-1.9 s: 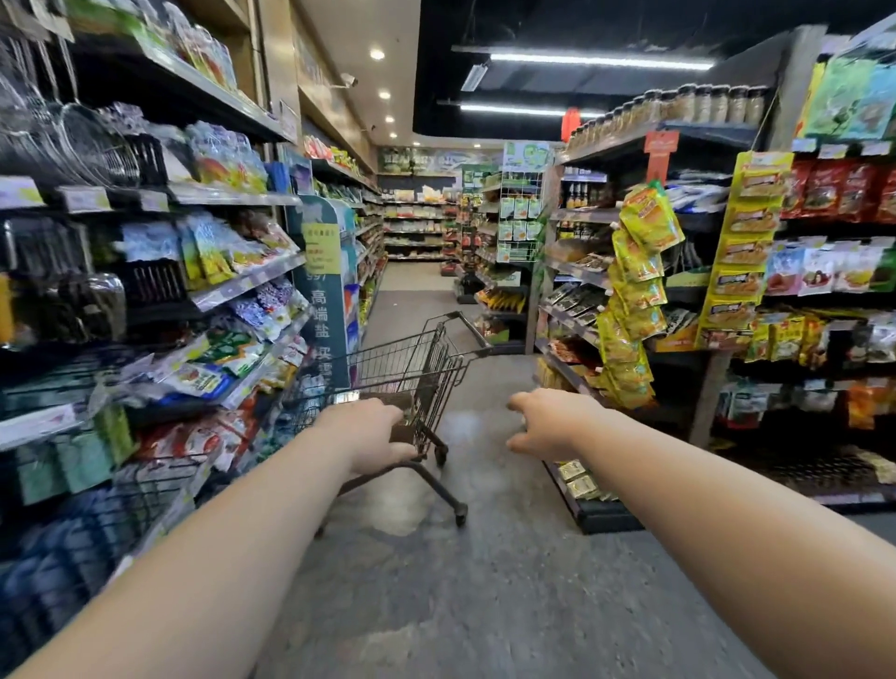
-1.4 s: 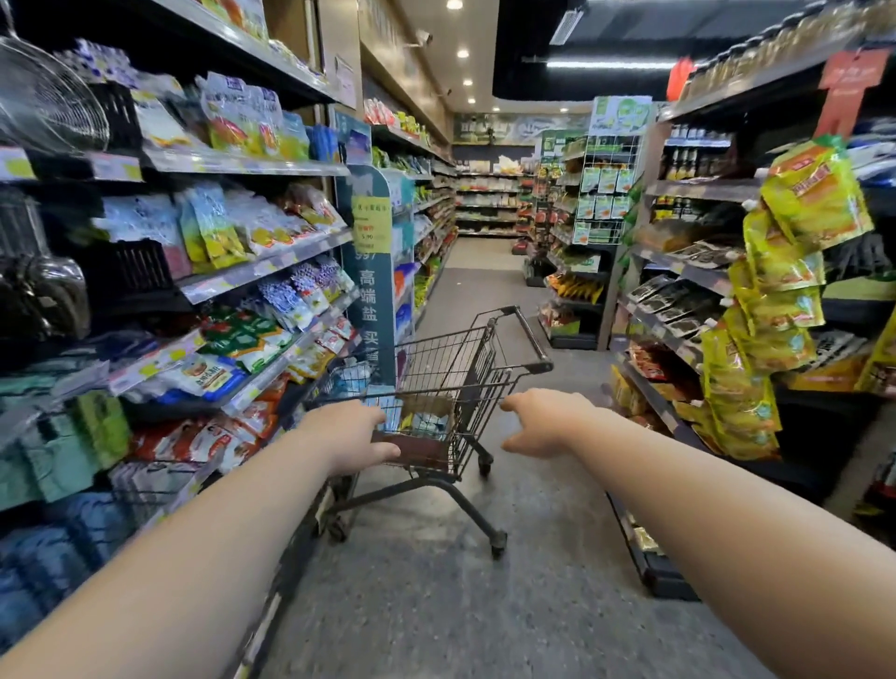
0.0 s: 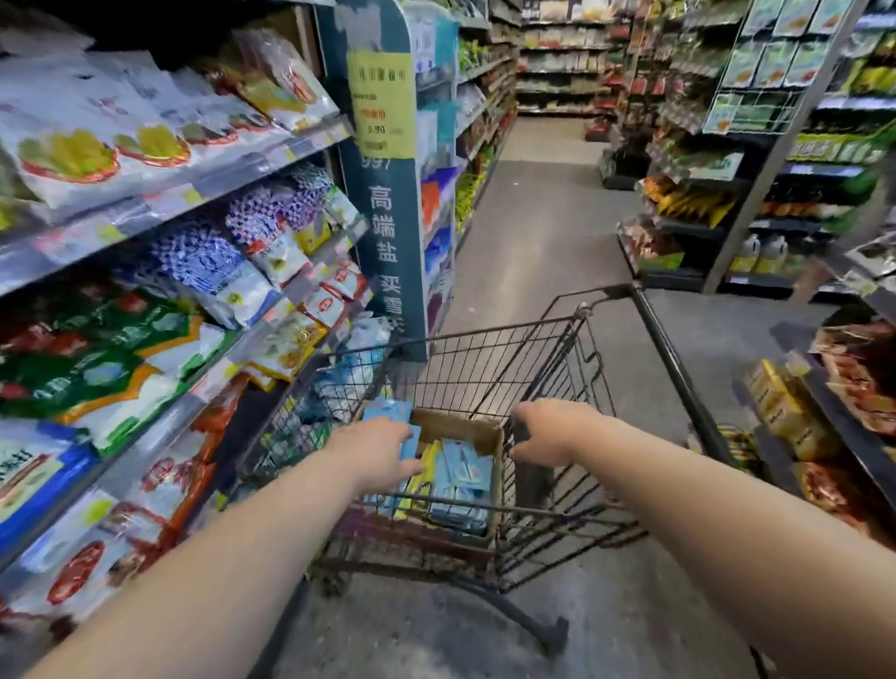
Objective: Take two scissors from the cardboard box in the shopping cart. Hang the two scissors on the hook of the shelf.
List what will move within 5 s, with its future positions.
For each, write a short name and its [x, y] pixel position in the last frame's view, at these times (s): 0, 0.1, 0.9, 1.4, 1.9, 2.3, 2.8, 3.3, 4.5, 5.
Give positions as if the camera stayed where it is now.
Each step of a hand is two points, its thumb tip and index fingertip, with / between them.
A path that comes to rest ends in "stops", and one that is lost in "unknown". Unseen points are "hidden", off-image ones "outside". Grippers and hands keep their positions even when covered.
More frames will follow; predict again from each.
pale green scissors in blue pack: [465, 466] [465, 466] [465, 466] [465, 466] [462, 465] [457, 466] [454, 466] [430, 397] outside outside
pale green scissors in blue pack: hidden hidden [450, 491] [450, 491] [449, 488] [444, 481] [433, 485] [398, 415] outside outside
left hand: [430, 461]/[414, 426] [434, 448]/[418, 416] [429, 421]/[419, 417] [447, 465]/[432, 468] [446, 481]/[433, 484] [439, 481]/[433, 476] [426, 485]/[426, 487] [392, 423]/[391, 427] outside outside
right hand: [508, 449]/[509, 420] [507, 436]/[506, 411] [472, 414]/[475, 413] [471, 452]/[474, 450] [460, 464]/[475, 462] [452, 466]/[468, 465] [458, 468]/[460, 466] [438, 402]/[435, 393] outside outside

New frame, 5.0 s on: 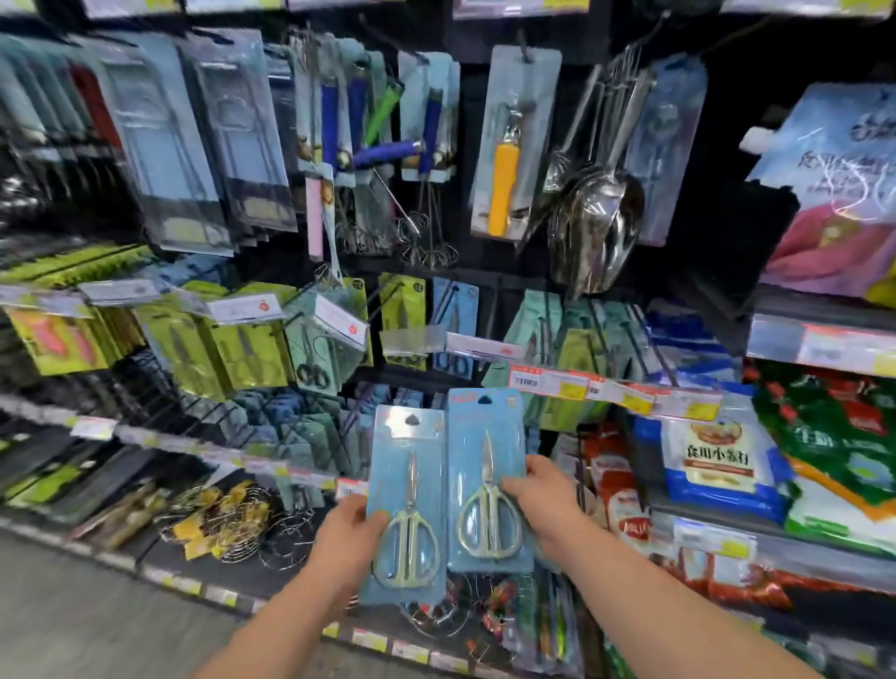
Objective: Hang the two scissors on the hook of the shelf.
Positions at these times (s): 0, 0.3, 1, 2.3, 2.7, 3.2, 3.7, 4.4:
pale green scissors in blue pack: [487, 480] [474, 453] [479, 421] [486, 335] [486, 335] hidden hidden hidden
pale green scissors in blue pack: [407, 504] [401, 477] [402, 449] [472, 431] [478, 407] [480, 375] [480, 375] hidden
left hand: [388, 513]/[394, 515] [389, 495]/[391, 492] [387, 461]/[391, 461] [454, 440]/[456, 442] [458, 419]/[453, 418] [461, 417]/[439, 399] [523, 473]/[527, 413] outside
right hand: [495, 486]/[497, 473] [486, 462]/[487, 442] [491, 426]/[493, 414] [492, 422]/[488, 423] [495, 405]/[501, 419] [498, 426]/[518, 409] [551, 492]/[587, 456] outside

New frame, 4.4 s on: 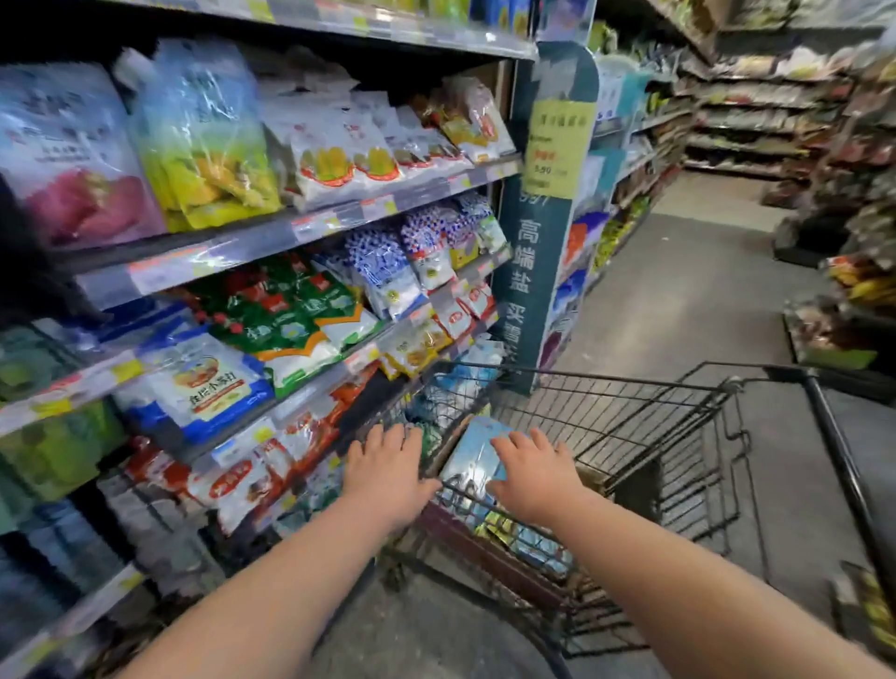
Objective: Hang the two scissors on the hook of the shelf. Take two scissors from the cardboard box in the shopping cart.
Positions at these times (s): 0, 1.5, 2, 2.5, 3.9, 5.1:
pale green scissors in blue pack: hidden [547, 498] [542, 514] [561, 509] [553, 458] [172, 571]
pale green scissors in blue pack: hidden hidden hidden [532, 525] [518, 468] [69, 664]
left hand: [442, 471]/[420, 420] [530, 493]/[518, 487] [525, 515]/[520, 514] [528, 520]/[521, 516] [508, 462]/[517, 455] outside/[25, 649]
right hand: [483, 474]/[492, 432] [569, 507]/[571, 508] [543, 523]/[560, 530] [550, 520]/[572, 525] [563, 472]/[562, 473] [199, 553]/[192, 539]

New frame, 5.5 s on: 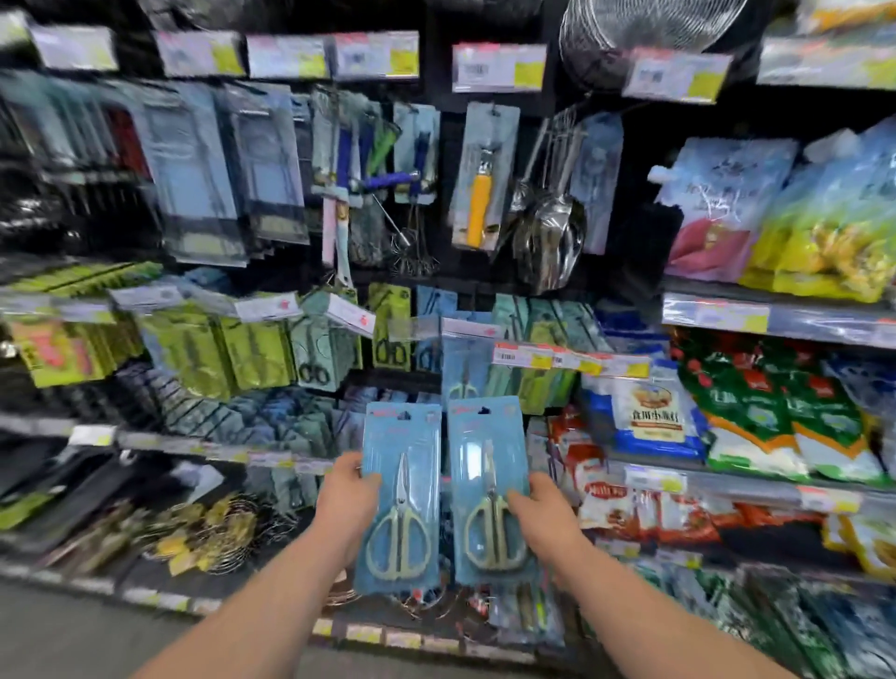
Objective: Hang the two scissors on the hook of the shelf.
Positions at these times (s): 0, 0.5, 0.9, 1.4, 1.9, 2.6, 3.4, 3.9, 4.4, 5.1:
pale green scissors in blue pack: [491, 490] [471, 424] [465, 406] [465, 394] [476, 384] [468, 331] [468, 331] hidden hidden hidden
pale green scissors in blue pack: [400, 497] [403, 436] [416, 417] [411, 404] [417, 404] [460, 393] [465, 380] [460, 356] [453, 347] hidden
left hand: [374, 479]/[385, 464] [380, 425]/[384, 413] [394, 415]/[400, 407] [395, 405]/[401, 392] [399, 407]/[405, 396] [446, 394]/[451, 383] [448, 375]/[442, 375] [453, 375]/[436, 370] [470, 422]/[467, 382] outside/[820, 597]
right hand: [511, 493]/[509, 482] [488, 431]/[485, 429] [479, 415]/[480, 415] [479, 402]/[484, 401] [478, 389]/[485, 396] [474, 400]/[473, 397] [478, 378]/[486, 383] [482, 392]/[493, 389] [497, 431]/[517, 403] outside

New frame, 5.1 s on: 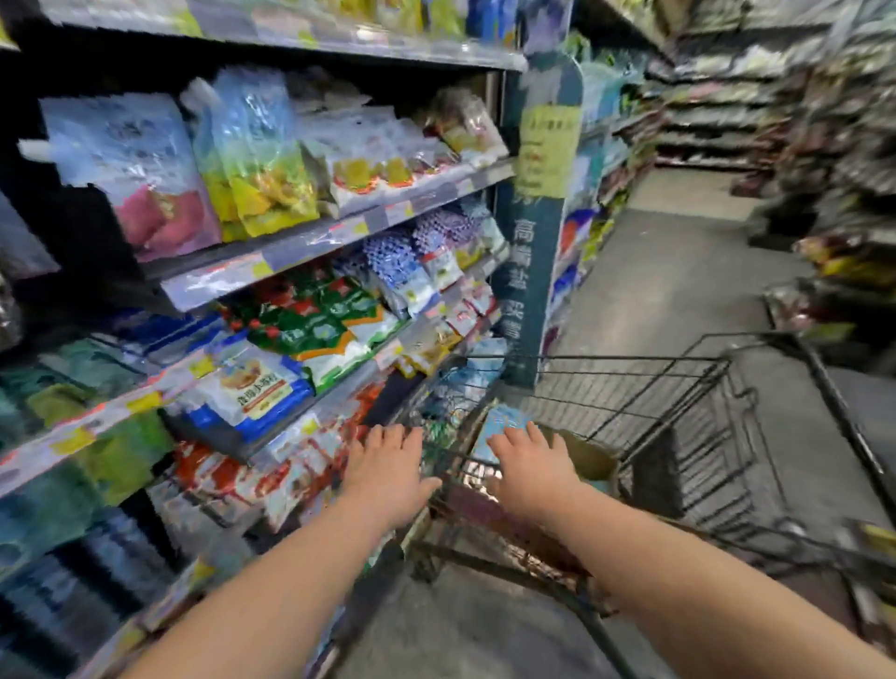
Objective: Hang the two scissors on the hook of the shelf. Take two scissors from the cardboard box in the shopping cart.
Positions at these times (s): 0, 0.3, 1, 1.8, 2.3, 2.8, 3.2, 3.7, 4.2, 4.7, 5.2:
pale green scissors in blue pack: hidden [584, 521] [584, 521] [584, 521] [585, 523] [581, 502] [545, 492] [539, 495] [538, 497] [547, 453] [516, 399]
pale green scissors in blue pack: hidden hidden hidden hidden hidden hidden [587, 489] [587, 497] [585, 504] [594, 439] [568, 376]
left hand: [443, 471]/[418, 421] [574, 441]/[549, 404] [591, 421]/[575, 402] [567, 466]/[559, 458] [567, 479]/[560, 473] [570, 470]/[560, 471] [543, 466]/[547, 466] [537, 469]/[540, 468] [535, 471]/[538, 471] [546, 433]/[549, 430] [518, 381]/[515, 381]
right hand: [482, 473]/[489, 432] [618, 451]/[620, 420] [642, 433]/[645, 428] [590, 488]/[595, 486] [586, 500]/[602, 498] [596, 481]/[599, 476] [586, 482]/[598, 483] [580, 497]/[594, 496] [581, 505]/[584, 509] [609, 442]/[607, 443] [580, 376]/[578, 372]

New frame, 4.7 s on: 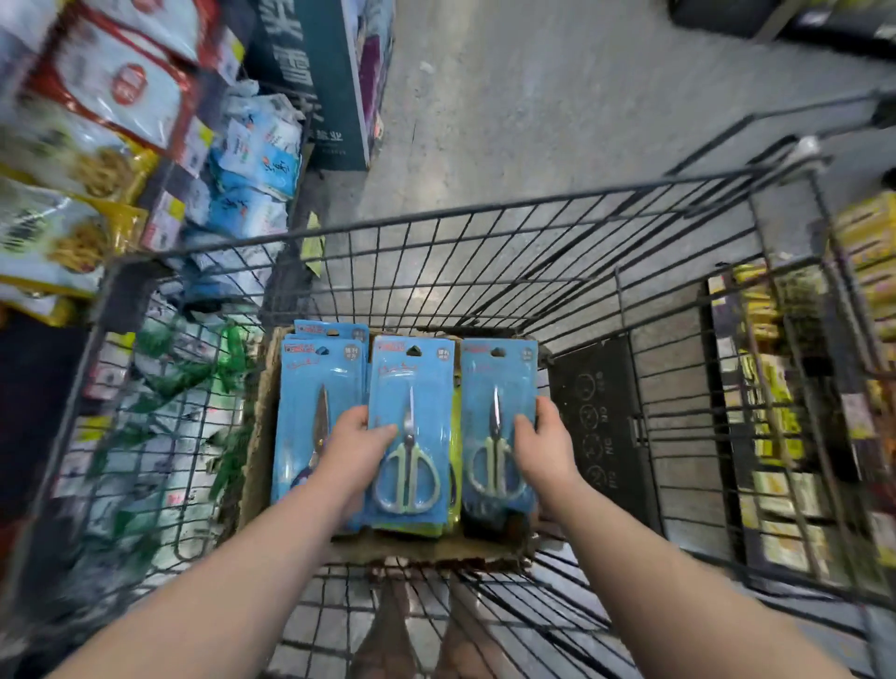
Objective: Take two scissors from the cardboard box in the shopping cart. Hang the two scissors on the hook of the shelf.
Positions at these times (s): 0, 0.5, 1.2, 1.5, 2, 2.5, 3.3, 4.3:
pale green scissors in blue pack: [410, 431] [290, 464] hidden hidden hidden hidden hidden hidden
pale green scissors in blue pack: [497, 427] [426, 426] hidden hidden hidden hidden hidden hidden
left hand: [400, 430]/[403, 422] [275, 459]/[270, 442] unknown
right hand: [522, 414]/[516, 398] [458, 378]/[447, 339] unknown

